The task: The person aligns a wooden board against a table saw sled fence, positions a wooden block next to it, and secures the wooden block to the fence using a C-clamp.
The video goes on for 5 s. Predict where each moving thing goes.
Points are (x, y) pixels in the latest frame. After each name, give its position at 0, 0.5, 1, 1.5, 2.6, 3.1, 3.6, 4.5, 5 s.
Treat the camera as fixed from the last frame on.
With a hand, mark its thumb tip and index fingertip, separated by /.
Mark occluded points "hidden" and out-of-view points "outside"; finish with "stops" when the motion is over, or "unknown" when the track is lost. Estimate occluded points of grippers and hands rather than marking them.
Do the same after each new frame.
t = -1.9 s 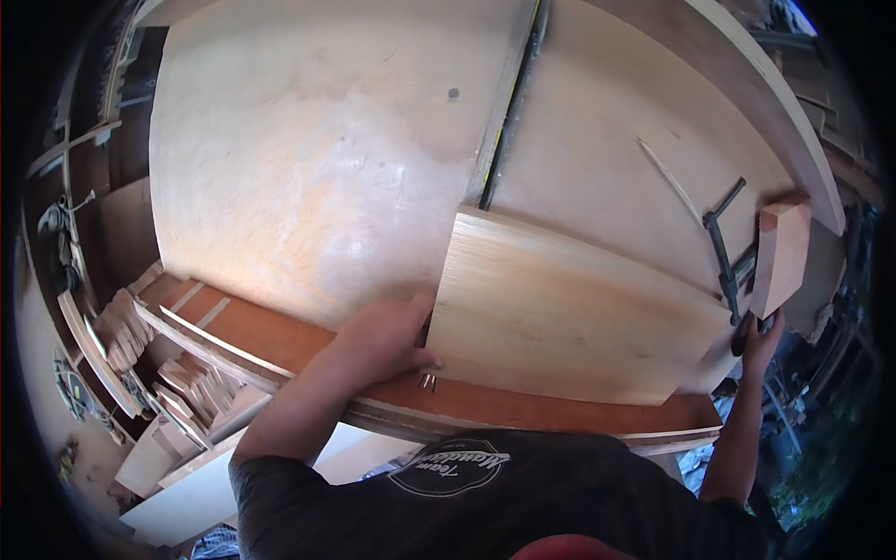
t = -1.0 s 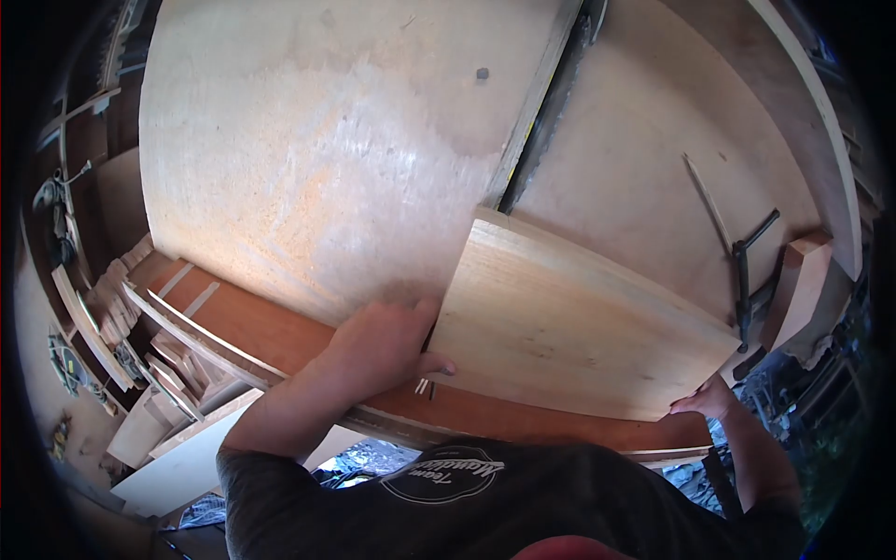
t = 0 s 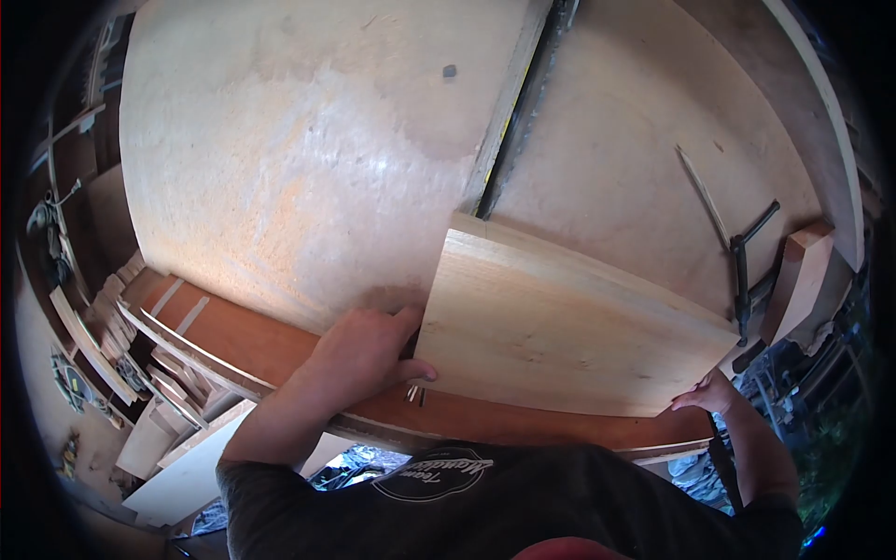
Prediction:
wide pale wooden board: (571, 322) (575, 322) (579, 314) (577, 319) (573, 318) (578, 320) (592, 340) (580, 328) (572, 324)
left hand: (432, 368)/(410, 324) (430, 370)/(413, 325) (429, 372)/(401, 333) (439, 370)/(405, 337) (433, 372)/(402, 343) (437, 364)/(410, 332) (432, 368)/(434, 319) (451, 329)/(451, 238) (447, 333)/(442, 241)
right hand: (675, 405)/(673, 384) (674, 405)/(674, 385) (668, 403)/(670, 385) (660, 408)/(660, 397) (660, 406)/(661, 397) (661, 408)/(661, 399) (657, 406)/(663, 383) (657, 409)/(663, 381) (658, 409)/(661, 388)

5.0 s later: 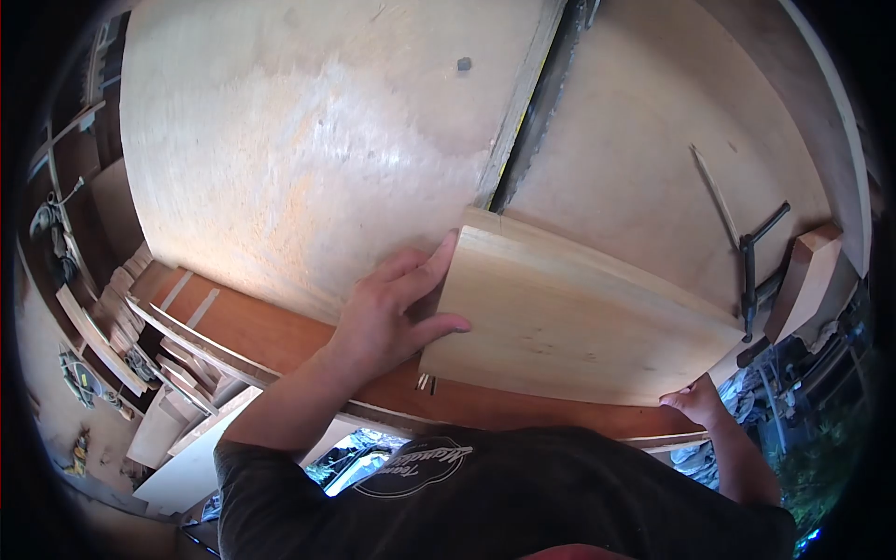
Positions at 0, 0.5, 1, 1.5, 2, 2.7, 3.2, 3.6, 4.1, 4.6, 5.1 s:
wide pale wooden board: (581, 315) (581, 313) (582, 313) (584, 313) (586, 307) (607, 321) (620, 323) (617, 325) (627, 322) (619, 342) (614, 346)
thick wooden block: (804, 280) (804, 280) (804, 280) (804, 280) (804, 280) (804, 280) (804, 280) (804, 280) (804, 280) (806, 279) (780, 393)
left hand: (459, 325)/(455, 234) (461, 325)/(456, 235) (460, 326)/(455, 233) (461, 326)/(455, 232) (461, 321)/(457, 233) (463, 317)/(433, 298) (625, 353)/(678, 297) (620, 351)/(670, 303) (619, 354)/(678, 303) (622, 372)/(662, 345) outside
right hand: (662, 400)/(666, 380) (663, 398)/(666, 379) (662, 399)/(667, 376) (661, 399)/(672, 383) (663, 398)/(667, 380) (664, 389)/(676, 381) (660, 394)/(677, 401) (660, 400)/(679, 397) (705, 381)/(729, 365) (800, 303)/(791, 290) (770, 426)/(771, 409)

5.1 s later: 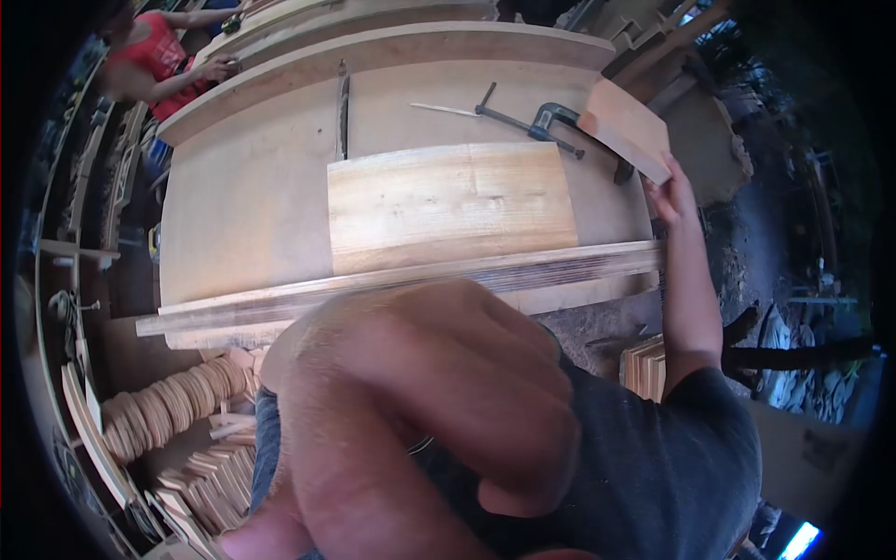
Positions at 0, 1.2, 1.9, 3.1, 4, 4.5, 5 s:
wide pale wooden board: (452, 206) (452, 206) (452, 206) (452, 206) (492, 212) (494, 206) (481, 205)
thick wooden block: (626, 129) (675, 164) (676, 148) (648, 206) (710, 196) (719, 185) (681, 186)
left hand: outside (646, 132)/(634, 129) (614, 110)/(624, 117) (597, 185)/(600, 150) (529, 219)/(518, 148) (543, 215)/(512, 145) (514, 216)/(512, 143)
right hand: (666, 149)/(652, 148) (710, 185)/(693, 179) (702, 178)/(692, 166) (666, 230)/(661, 207) (713, 214)/(703, 201) (713, 213)/(706, 199) (694, 214)/(694, 194)

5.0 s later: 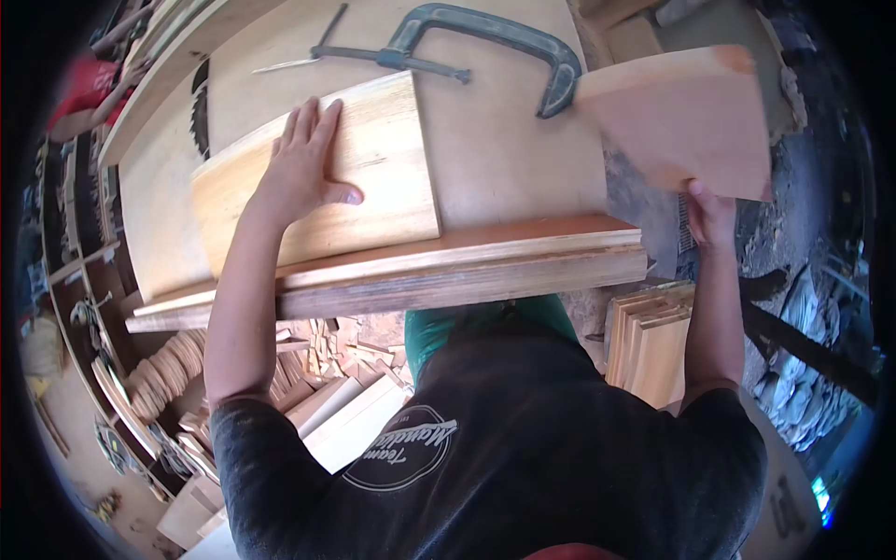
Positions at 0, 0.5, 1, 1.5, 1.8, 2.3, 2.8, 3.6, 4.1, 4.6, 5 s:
wide pale wooden board: (322, 182) (306, 199) (302, 200) (294, 205) (297, 198) (279, 192) stops
thick wooden block: (682, 123) (575, 187) (557, 222) (554, 223) (545, 223) (532, 225) (526, 230) stops
metal C-clamp: (490, 28) (490, 28) (490, 28) (490, 28) (490, 28) (490, 28) (480, 28) (820, 273) (602, 473) (429, 425) (435, 440)
left hand: (350, 197)/(333, 97) (351, 195)/(333, 100) (349, 193)/(331, 100) (348, 206)/(322, 108) (348, 194)/(330, 101) (400, 183)/(437, 170) (411, 188)/(445, 193) (324, 238)/(353, 160) (489, 549)/(566, 486) (338, 457)/(373, 417) (337, 554)/(396, 495)
right hand: (692, 180)/(703, 141) (606, 216)/(606, 171) (596, 214)/(573, 190) (586, 210)/(562, 190) (626, 267)/(543, 188) (658, 234)/(539, 176) (464, 31)/(451, 3) (851, 291)/(857, 265) (655, 527)/(647, 515) (571, 545)/(598, 535) (542, 461)/(539, 451)

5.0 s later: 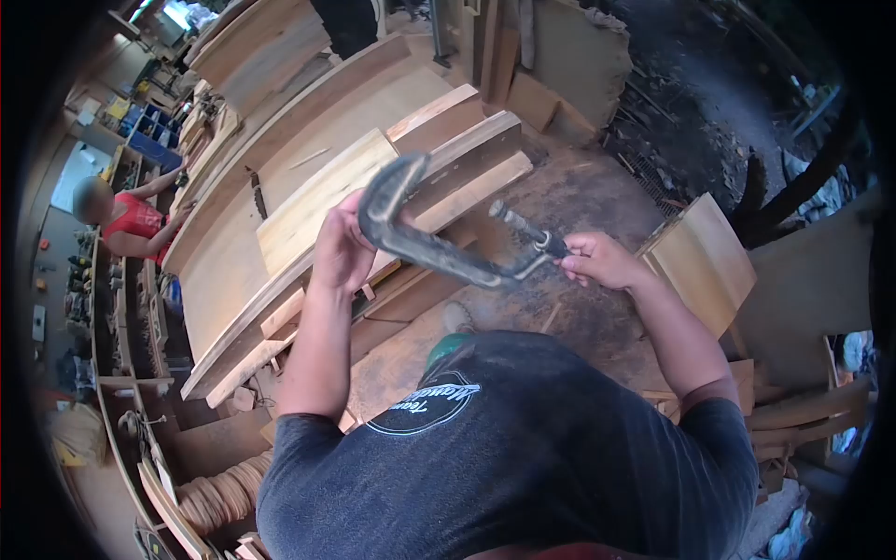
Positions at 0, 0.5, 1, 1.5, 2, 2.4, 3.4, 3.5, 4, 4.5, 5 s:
metal C-clamp: (445, 256) (432, 233) (430, 237) (446, 266) (412, 270) (389, 276) (380, 215) (382, 214) (398, 204) (406, 198) (416, 197)
left hand: (337, 207)/(389, 181) (376, 247)/(415, 188) (392, 281)/(415, 214) (413, 317)/(430, 241) (369, 296)/(393, 235) (322, 241)/(350, 225) (352, 167)/(352, 175) (356, 167)/(355, 174) (371, 152)/(370, 160) (380, 144)/(377, 152) (384, 142)/(394, 145)
right hand: (562, 262)/(556, 262) (511, 288)/(507, 266) (503, 278)/(496, 260) (497, 299)/(481, 276) (502, 298)/(489, 287) (498, 300)/(492, 281) (466, 238)/(469, 247) (469, 239)/(471, 248) (477, 238)/(476, 247) (484, 234)/(482, 241) (489, 234)/(487, 231)

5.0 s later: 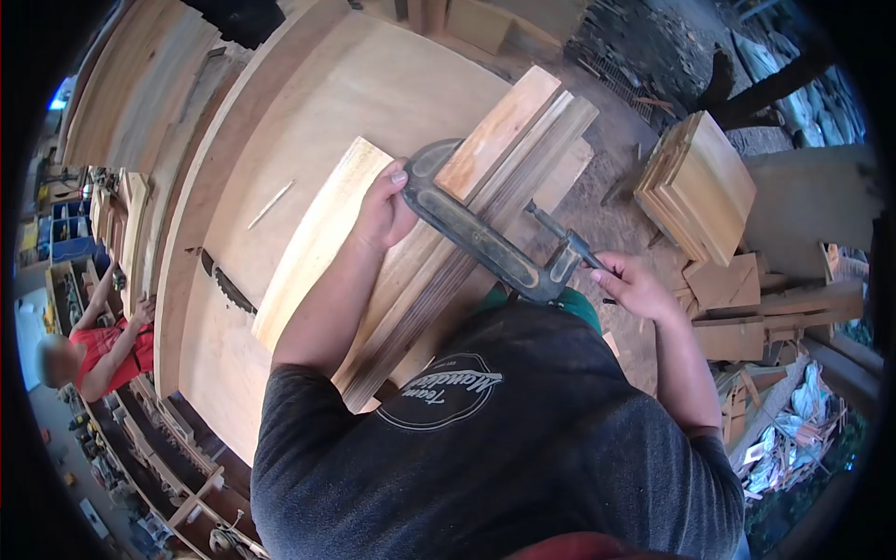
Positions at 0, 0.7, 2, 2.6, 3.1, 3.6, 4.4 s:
left hand: (401, 171)/(416, 169) (398, 167)/(427, 156) (394, 159)/(429, 152) stops
right hand: (592, 273)/(583, 264) (591, 267)/(592, 262) (588, 272)/(583, 267) (589, 269)/(582, 270) (586, 270)/(589, 270) (589, 265)/(584, 272) (634, 357)/(618, 281)

